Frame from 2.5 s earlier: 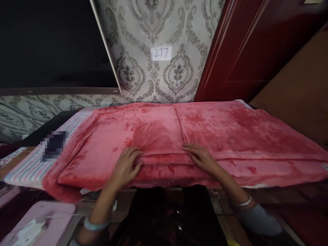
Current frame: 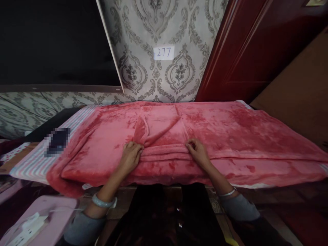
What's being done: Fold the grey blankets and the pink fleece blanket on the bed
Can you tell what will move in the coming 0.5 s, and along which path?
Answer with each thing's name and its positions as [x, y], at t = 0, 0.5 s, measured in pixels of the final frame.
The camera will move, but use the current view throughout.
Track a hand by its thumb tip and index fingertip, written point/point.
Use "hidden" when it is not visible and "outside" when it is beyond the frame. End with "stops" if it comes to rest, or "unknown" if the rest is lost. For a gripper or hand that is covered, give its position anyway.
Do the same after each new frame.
left hand: [141, 150]/[143, 151] [173, 160]/[174, 147]

